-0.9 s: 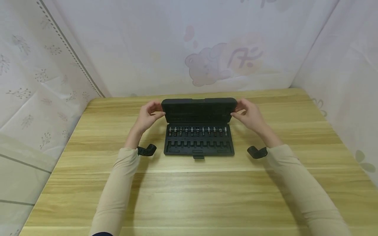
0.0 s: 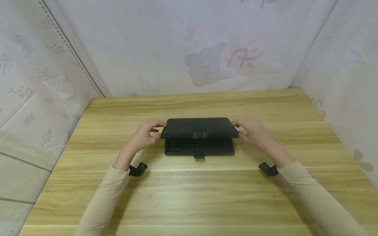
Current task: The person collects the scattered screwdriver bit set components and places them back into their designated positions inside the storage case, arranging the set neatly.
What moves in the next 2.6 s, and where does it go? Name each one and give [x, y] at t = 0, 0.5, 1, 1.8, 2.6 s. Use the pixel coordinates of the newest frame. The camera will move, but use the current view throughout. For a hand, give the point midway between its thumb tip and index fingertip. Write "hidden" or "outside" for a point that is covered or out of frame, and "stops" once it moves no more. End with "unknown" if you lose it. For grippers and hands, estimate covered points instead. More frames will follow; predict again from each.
left hand: [170, 131] [171, 140] [178, 144] [192, 147] unknown
right hand: [242, 129] [241, 139] [237, 142] [212, 152] unknown

